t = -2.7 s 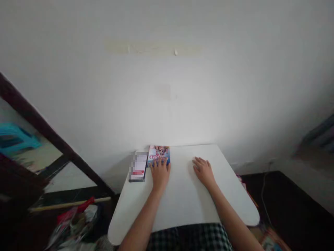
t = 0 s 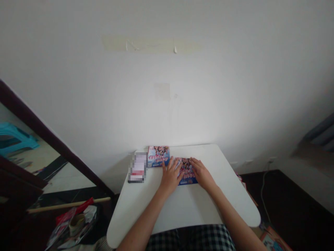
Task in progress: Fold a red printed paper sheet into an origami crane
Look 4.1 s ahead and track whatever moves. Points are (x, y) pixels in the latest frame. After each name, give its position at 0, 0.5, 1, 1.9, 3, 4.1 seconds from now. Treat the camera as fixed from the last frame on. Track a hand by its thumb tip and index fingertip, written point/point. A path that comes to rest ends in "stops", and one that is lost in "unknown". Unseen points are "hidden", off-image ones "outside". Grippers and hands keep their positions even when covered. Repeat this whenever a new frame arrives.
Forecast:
left hand: (183, 173)/(184, 164) (184, 173)/(184, 162) (180, 172)/(180, 162) (183, 175)/(182, 163) (184, 175)/(178, 164) (180, 184)/(179, 174)
right hand: (193, 169)/(188, 161) (190, 172)/(186, 162) (193, 169)/(191, 160) (190, 172)/(188, 162) (193, 182)/(191, 172) (192, 184)/(191, 173)

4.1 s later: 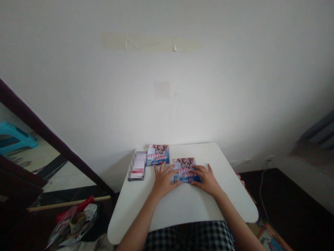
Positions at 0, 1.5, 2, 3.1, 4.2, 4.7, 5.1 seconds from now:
left hand: (180, 182)/(179, 172) (177, 171)/(178, 169) (177, 171)/(178, 168) (177, 170)/(178, 165) stops
right hand: (192, 183)/(190, 172) (195, 168)/(195, 168) (194, 169)/(194, 166) stops

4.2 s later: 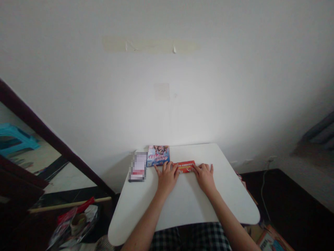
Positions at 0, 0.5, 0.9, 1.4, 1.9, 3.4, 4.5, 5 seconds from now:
left hand: (177, 170)/(179, 165) (177, 170)/(178, 165) (177, 170)/(178, 165) (177, 170)/(178, 165) (178, 171)/(179, 165) (175, 173)/(179, 165) (175, 174)/(177, 167) (179, 178)/(180, 175)
right hand: (195, 170)/(193, 166) (195, 169)/(193, 165) (194, 169)/(193, 165) (194, 169)/(193, 165) (194, 170)/(194, 166) (196, 171)/(194, 166) (197, 168)/(195, 167) (193, 160)/(192, 160)

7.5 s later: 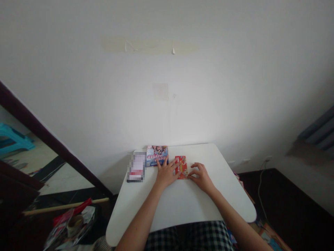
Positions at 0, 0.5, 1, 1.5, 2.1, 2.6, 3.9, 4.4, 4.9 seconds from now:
right hand: (189, 176)/(189, 176) (188, 173)/(188, 173) (186, 161)/(186, 161) (186, 155)/(185, 156) (186, 158)/(185, 156) (188, 169)/(187, 163) (188, 173)/(187, 173) (187, 163)/(187, 163) (186, 158)/(185, 157)

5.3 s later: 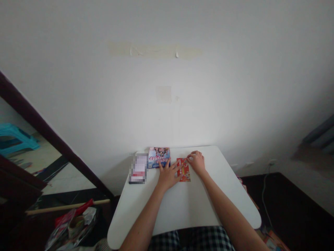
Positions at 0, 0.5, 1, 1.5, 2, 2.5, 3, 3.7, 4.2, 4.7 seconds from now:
left hand: (183, 175)/(184, 165) (183, 175)/(184, 165) (182, 175)/(183, 164) (183, 175)/(183, 164) (183, 175)/(184, 165) (183, 175)/(183, 165) (184, 177)/(183, 165) (184, 180)/(183, 170) (184, 181)/(183, 169) (183, 181)/(179, 159)
right hand: (188, 159)/(188, 158) (188, 157)/(188, 157) (188, 160)/(188, 159) (191, 173)/(190, 166) (191, 181)/(191, 170) (191, 181)/(188, 175) (189, 183)/(187, 175) (190, 182)/(188, 175) (192, 178)/(189, 174) (196, 174)/(193, 163)

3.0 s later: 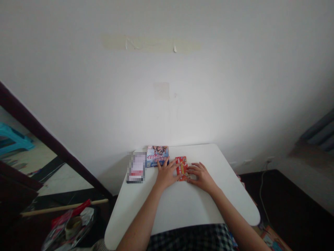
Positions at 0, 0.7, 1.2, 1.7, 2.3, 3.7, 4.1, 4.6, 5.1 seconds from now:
left hand: (182, 175)/(181, 163) (183, 178)/(181, 168) (183, 179)/(182, 167) (182, 179)/(177, 157) (181, 176)/(182, 165) (181, 172)/(180, 167) (178, 169)/(175, 156) (178, 169)/(182, 165) (178, 168)/(181, 164)
right hand: (188, 181)/(186, 173) (189, 180)/(187, 173) (191, 175)/(187, 172) (195, 172)/(192, 161) (194, 172)/(191, 170) (194, 172)/(193, 172) (194, 165)/(195, 164) (194, 162)/(194, 161) (193, 166)/(192, 163)

